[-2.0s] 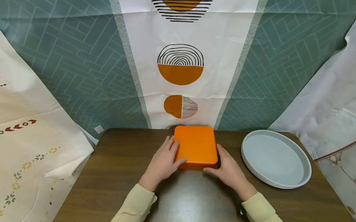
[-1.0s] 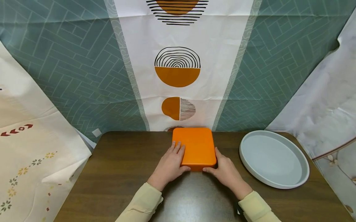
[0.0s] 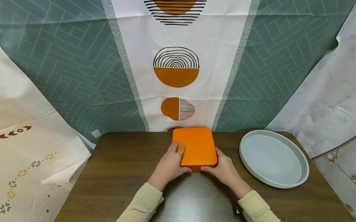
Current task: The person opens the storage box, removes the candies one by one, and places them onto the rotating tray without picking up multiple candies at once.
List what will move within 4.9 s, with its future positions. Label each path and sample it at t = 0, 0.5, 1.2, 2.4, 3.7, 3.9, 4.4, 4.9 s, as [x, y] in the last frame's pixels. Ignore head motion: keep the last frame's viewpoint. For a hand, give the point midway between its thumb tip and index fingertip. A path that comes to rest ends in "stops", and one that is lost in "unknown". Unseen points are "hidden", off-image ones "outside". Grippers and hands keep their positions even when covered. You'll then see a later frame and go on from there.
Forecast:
orange square lid: [194, 146] [194, 146] [194, 146] [194, 146] [194, 143] [194, 143] [193, 138] [189, 136]
left hand: [186, 158] [186, 158] [186, 157] [186, 157] [186, 153] [186, 152] [177, 147] [169, 140]

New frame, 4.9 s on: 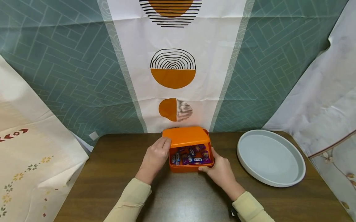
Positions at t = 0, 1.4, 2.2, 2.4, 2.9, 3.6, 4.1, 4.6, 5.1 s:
orange square lid: [186, 136] [147, 126] [141, 145] [140, 146] [142, 150] [142, 155] stops
left hand: [167, 141] [129, 138] [123, 152] [122, 153] [121, 157] [113, 166] [114, 168] [114, 167] [126, 156]

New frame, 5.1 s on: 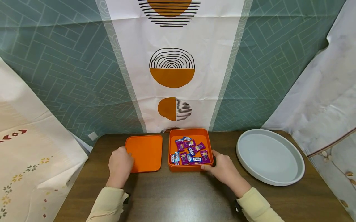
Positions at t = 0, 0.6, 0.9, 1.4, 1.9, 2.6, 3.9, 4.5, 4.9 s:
purple wrapped candy: [199, 147] [199, 147] [199, 147] [199, 147] [199, 147] [197, 148] [197, 150] [202, 134] [227, 126]
left hand: [126, 154] [160, 147] [169, 150] stops
right hand: [205, 158] [210, 151] [212, 147] [209, 143] [197, 146] [195, 154] [194, 155] [200, 137] [225, 127]

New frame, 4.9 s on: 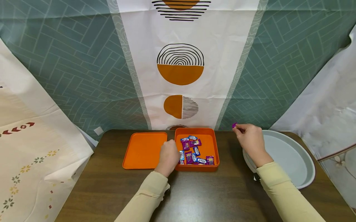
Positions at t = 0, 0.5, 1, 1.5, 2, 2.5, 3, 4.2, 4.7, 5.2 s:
purple wrapped candy: [235, 126] [258, 132] [265, 141] [264, 143] [265, 144] [266, 146] stops
right hand: [233, 127] [257, 134] [265, 145] [264, 147] [263, 147] [241, 133] [206, 150] [202, 161] stops

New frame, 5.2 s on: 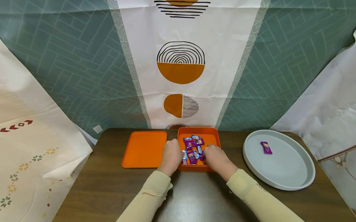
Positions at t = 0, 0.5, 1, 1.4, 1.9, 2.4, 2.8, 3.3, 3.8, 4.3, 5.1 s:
purple wrapped candy: [203, 157] [203, 156] [204, 153] [206, 149] [227, 131] [247, 131] [257, 137] [255, 147] [255, 151] [255, 151] [258, 153]
right hand: [202, 161] [204, 158] [204, 157] [206, 153] [226, 134] [247, 134] [257, 141] [259, 147] [258, 151] [257, 151] [232, 134]

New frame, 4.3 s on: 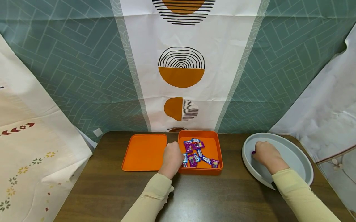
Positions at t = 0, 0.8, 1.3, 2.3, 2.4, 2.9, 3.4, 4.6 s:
right hand: [256, 154] [231, 136] [207, 147] [204, 161] [205, 160] [204, 160] [204, 162] [200, 155]

